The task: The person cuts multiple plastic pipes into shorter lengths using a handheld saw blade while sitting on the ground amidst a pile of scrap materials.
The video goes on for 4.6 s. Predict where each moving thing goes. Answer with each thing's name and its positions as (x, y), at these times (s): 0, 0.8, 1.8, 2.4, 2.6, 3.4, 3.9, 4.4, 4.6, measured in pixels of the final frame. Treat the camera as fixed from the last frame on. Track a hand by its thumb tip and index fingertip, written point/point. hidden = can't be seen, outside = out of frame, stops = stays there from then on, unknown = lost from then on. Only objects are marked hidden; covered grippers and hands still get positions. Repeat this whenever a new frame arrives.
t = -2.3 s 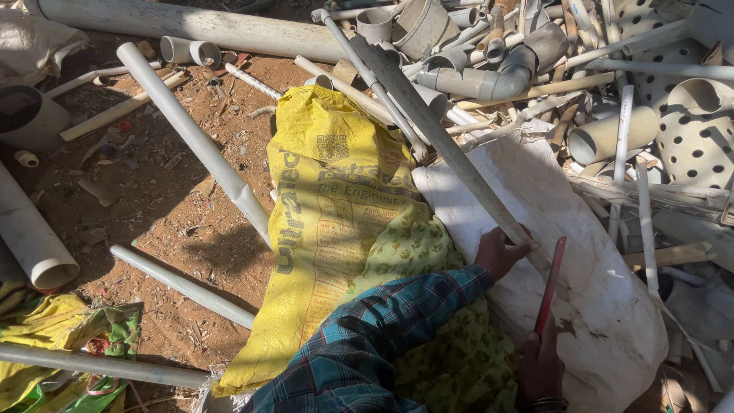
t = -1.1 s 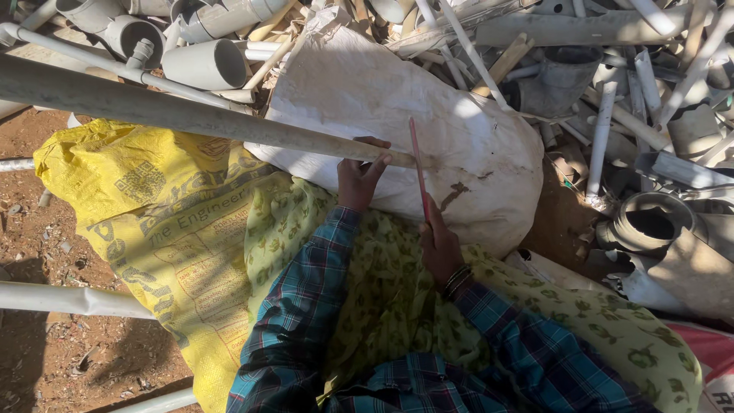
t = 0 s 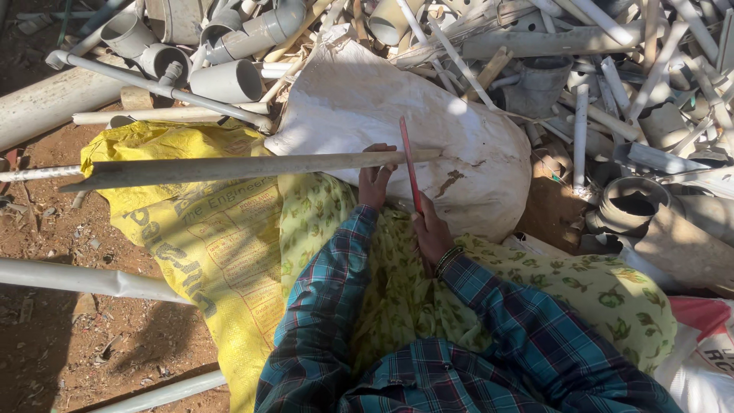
long grey plastic pipe with a broken end: (258, 166) (283, 203) (326, 188) (332, 192) (333, 188) (307, 179) (308, 148) (281, 156) (273, 157)
red handheld saw blade: (411, 168) (444, 183) (413, 156) (404, 140) (404, 135) (407, 138) (403, 149) (408, 175) (399, 166)
left hand: (390, 163)/(384, 148) (392, 176)/(388, 169) (401, 181)/(394, 169) (381, 166)/(381, 163) (384, 159)/(384, 155) (398, 155)/(394, 158) (401, 154)/(401, 154) (382, 153)/(381, 153) (384, 153)/(383, 153)
right hand: (414, 219)/(418, 194) (439, 218)/(451, 191) (439, 187)/(430, 163) (414, 177)/(416, 147) (411, 167)/(416, 141) (420, 175)/(424, 161) (412, 192)/(416, 188) (411, 199)/(416, 193) (411, 202)/(414, 198)

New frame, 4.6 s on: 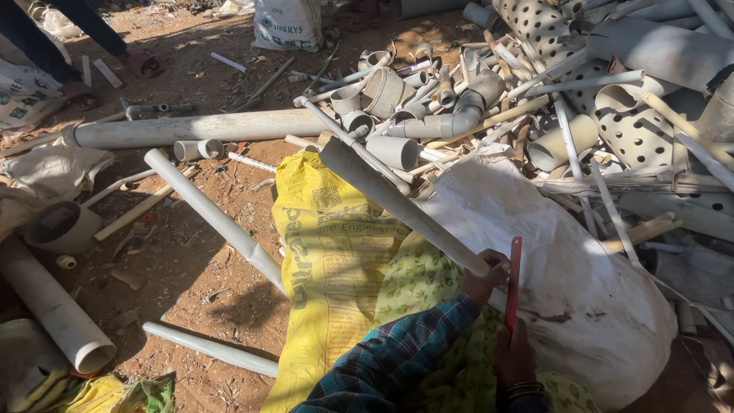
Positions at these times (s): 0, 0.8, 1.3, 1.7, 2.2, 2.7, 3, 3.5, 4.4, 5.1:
long grey plastic pipe with a broken end: (411, 215) (385, 203) (417, 215) (406, 224) (437, 243) (433, 273) (423, 266) (425, 262) (435, 268) (436, 265)
red handheld saw blade: (513, 286) (504, 286) (537, 307) (546, 315) (554, 314) (527, 309) (543, 318) (518, 299) (527, 302) (529, 300)
left hand: (507, 265)/(505, 265) (495, 262)/(493, 263) (513, 264)/(514, 264) (497, 264)/(492, 239) (516, 282)/(507, 244) (519, 295)/(507, 255) (511, 289)/(498, 251) stops
right hand: (507, 327)/(512, 325) (497, 330)/(500, 325) (517, 335)/(528, 336) (527, 346)/(535, 347) (527, 324)/(540, 319) (528, 347)/(536, 339) (529, 349)/(535, 345) (522, 344)/(528, 333) (525, 339)/(532, 333) (522, 327)/(533, 317)

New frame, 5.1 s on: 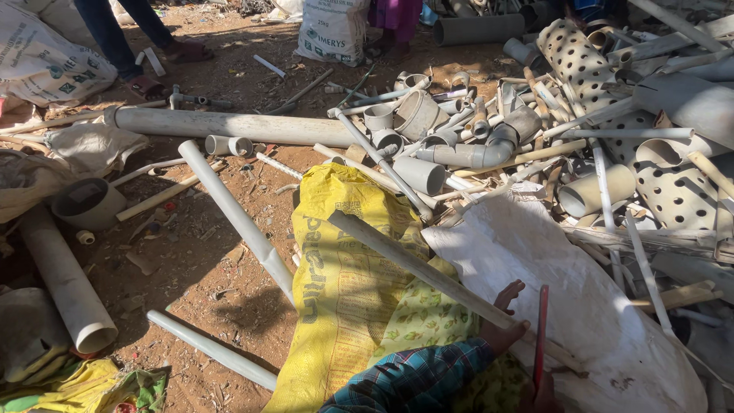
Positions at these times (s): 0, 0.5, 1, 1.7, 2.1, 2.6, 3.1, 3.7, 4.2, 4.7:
long grey plastic pipe with a broken end: (450, 288) (441, 281) (451, 295) (448, 308) (436, 302) (416, 293) (402, 274) (378, 271) (404, 285) (405, 250)
red handheld saw blade: (540, 337) (537, 324) (561, 342) (550, 330) (549, 339) (525, 327) (538, 344) (532, 356) (553, 332) (535, 330)
left hand: (529, 325)/(521, 283) (528, 326)/(520, 276) (532, 333)/(524, 283) (534, 343)/(536, 291) (526, 339)/(524, 288) (519, 333)/(512, 283) (509, 321)/(501, 278) (497, 315)/(494, 287) (536, 306)/(536, 288) (513, 282)/(515, 272)
right hand: (530, 365)/(542, 356) (531, 367)/(543, 359) (544, 375)/(554, 370) (540, 368)/(544, 359) (536, 377)/(542, 370) (519, 373)/(530, 367) (522, 379)/(532, 379) (512, 386)/(516, 388) (531, 381)/(547, 370) (520, 379)/(547, 358)

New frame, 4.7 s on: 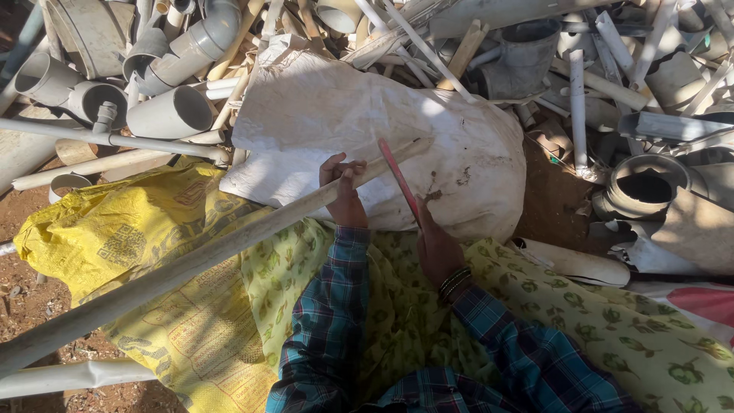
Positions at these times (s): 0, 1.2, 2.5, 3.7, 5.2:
long grey plastic pipe with a broken end: (224, 247) (223, 243) (223, 255) (222, 237) (270, 262)
red handheld saw blade: (400, 184) (394, 185) (389, 186) (400, 187) (414, 195)
left hand: (349, 170)/(343, 157) (357, 168)/(335, 140) (363, 178)/(337, 133) (340, 169)/(329, 151) (353, 193)/(349, 185)

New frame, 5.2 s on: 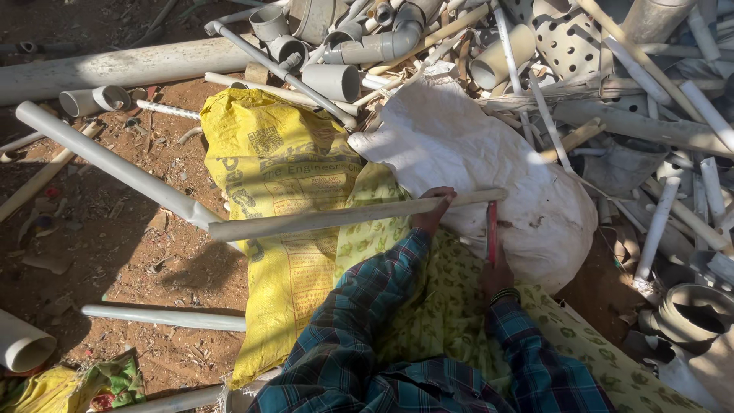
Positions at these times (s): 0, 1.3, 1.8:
long grey plastic pipe with a broken end: (358, 215) (362, 217) (350, 228)
left hand: (450, 199)/(449, 193) (446, 204)/(440, 185) (438, 210)/(429, 186)

